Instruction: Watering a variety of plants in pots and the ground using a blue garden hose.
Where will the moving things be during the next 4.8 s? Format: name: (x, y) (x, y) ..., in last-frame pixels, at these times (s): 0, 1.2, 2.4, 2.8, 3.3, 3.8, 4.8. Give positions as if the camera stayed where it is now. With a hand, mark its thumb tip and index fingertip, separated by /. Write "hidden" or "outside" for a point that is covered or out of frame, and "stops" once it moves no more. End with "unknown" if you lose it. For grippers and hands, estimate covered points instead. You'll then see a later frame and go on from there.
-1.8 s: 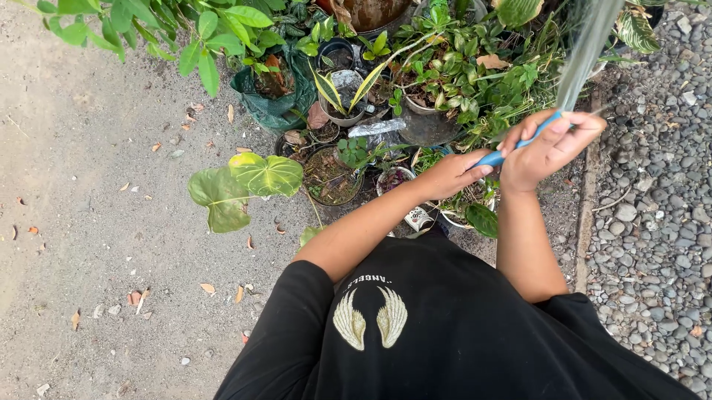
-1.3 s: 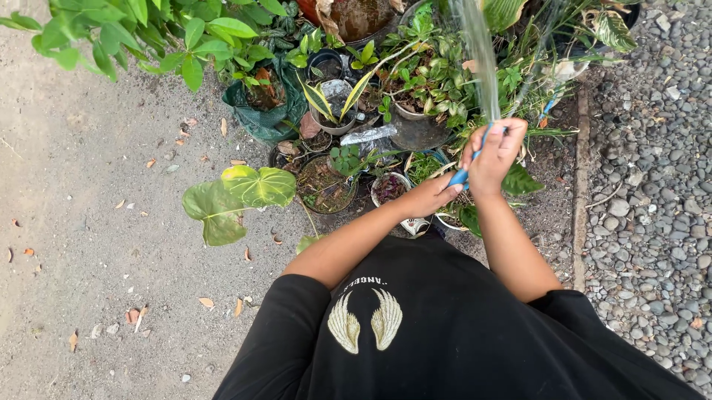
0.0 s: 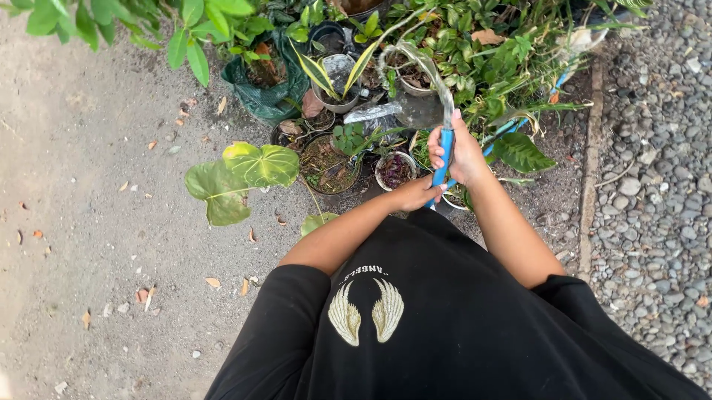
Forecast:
blue garden hose: (442, 167) (533, 144) (527, 141) (521, 143) (526, 144) (544, 144) (530, 159)
left hand: (446, 187)/(440, 191) (536, 156)/(522, 155) (528, 154)/(521, 150) (521, 157)/(513, 154) (527, 156)/(517, 155) (545, 157)/(536, 152) (535, 170)/(525, 165)
right hand: (460, 110)/(431, 140) (591, 91)/(573, 109) (578, 85)/(561, 104) (575, 86)/(557, 105) (582, 85)/(563, 106) (607, 81)/(585, 104) (573, 99)/(561, 121)

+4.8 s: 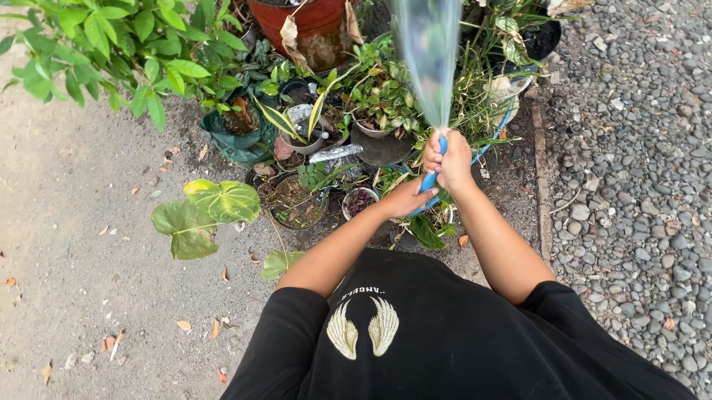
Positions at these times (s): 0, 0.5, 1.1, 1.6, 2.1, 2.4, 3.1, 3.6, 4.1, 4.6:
blue garden hose: (429, 181) (429, 213) (434, 229) (445, 230) (428, 221) (438, 193) (509, 174) (482, 183) (415, 253) (442, 279)
left hand: (439, 191)/(435, 188) (443, 217)/(442, 229) (447, 233)/(443, 247) (459, 232)/(463, 245) (429, 191)/(434, 201) (433, 165)/(440, 175) (400, 200)/(405, 194) (360, 253)/(367, 246) (344, 332)/(350, 319) (352, 387)/(356, 374)
right hand: (447, 129)/(440, 147) (398, 176)/(406, 190) (405, 193)/(411, 206) (398, 195)/(414, 212) (427, 179)/(417, 178) (444, 203)/(443, 175) (507, 186)/(514, 158) (484, 193)/(487, 164) (424, 266)/(413, 238) (445, 287)/(438, 265)

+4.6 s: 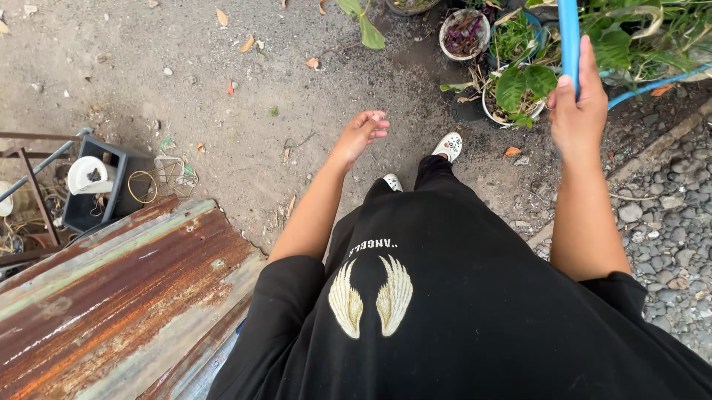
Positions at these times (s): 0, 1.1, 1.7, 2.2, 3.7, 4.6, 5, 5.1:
blue garden hose: (571, 61) (635, 89) (636, 144) (689, 142) outside outside outside outside
left hand: (376, 117)/(384, 115) (393, 115)/(401, 116) (422, 124)/(430, 127) (482, 124)/(487, 127) outside outside outside outside
right hand: (563, 74)/(587, 40) (627, 97)/(656, 65) (625, 150)/(661, 124) (674, 152)/outside outside outside outside outside

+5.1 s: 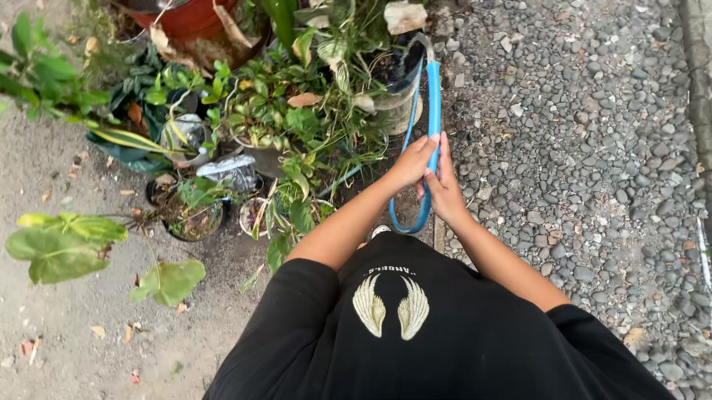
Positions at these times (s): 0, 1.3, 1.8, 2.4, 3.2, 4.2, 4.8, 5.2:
blue garden hose: (434, 131) (503, 112) (510, 398) outside outside outside outside outside
left hand: (435, 137)/(442, 146) (512, 155)/(521, 175) outside outside outside outside outside outside
right hand: (425, 167)/(447, 130) (499, 94)/(480, 66) outside/(446, 367) outside outside unknown

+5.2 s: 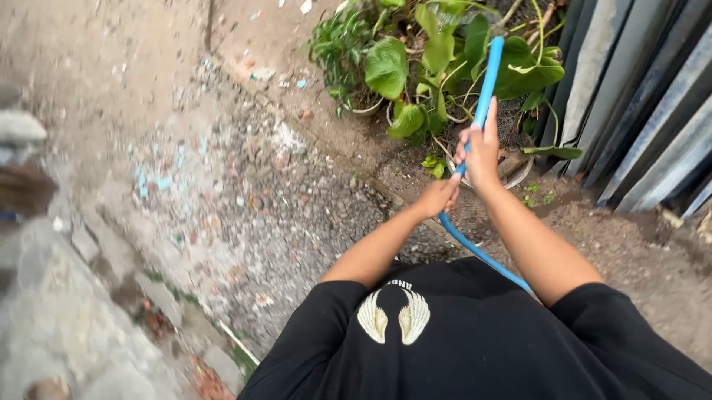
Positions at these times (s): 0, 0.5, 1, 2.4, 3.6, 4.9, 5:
blue garden hose: (459, 171) (462, 184) (458, 199) (231, 44) (303, 52) (281, 1) outside
left hand: (456, 173)/(452, 198) (460, 187)/(456, 212) (456, 161)/(461, 189) outside/(224, 6) outside outside outside
right hand: (471, 126)/(497, 99) (469, 139)/(500, 112) (463, 202)/(467, 176) (231, 54)/(240, 52) (320, 87)/(323, 79) outside outside

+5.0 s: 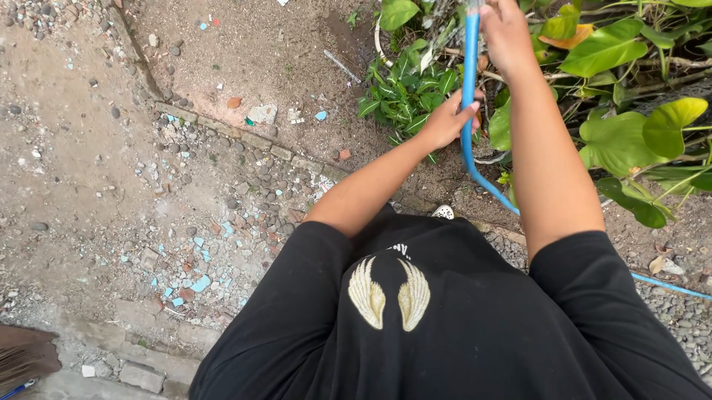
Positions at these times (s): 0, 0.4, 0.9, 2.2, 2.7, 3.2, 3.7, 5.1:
blue garden hose: (467, 147) (494, 159) (518, 133) (490, 213) (490, 213) (495, 209) (489, 216) (507, 197)
left hand: (479, 106)/(481, 102) (497, 122)/(503, 109) (494, 80)/(498, 83) (398, 121)/(405, 110) (395, 138)/(402, 126) (387, 139)/(393, 128) (374, 134)/(381, 125) (371, 138)/(378, 131)
right hand: (486, 8)/(475, 11) (494, 70)/(495, 50) (518, 130)/(524, 106) (502, 147)/(521, 117) (510, 145)/(535, 115) (516, 135)/(542, 106) (504, 147)/(524, 119) (533, 127)/(560, 102)

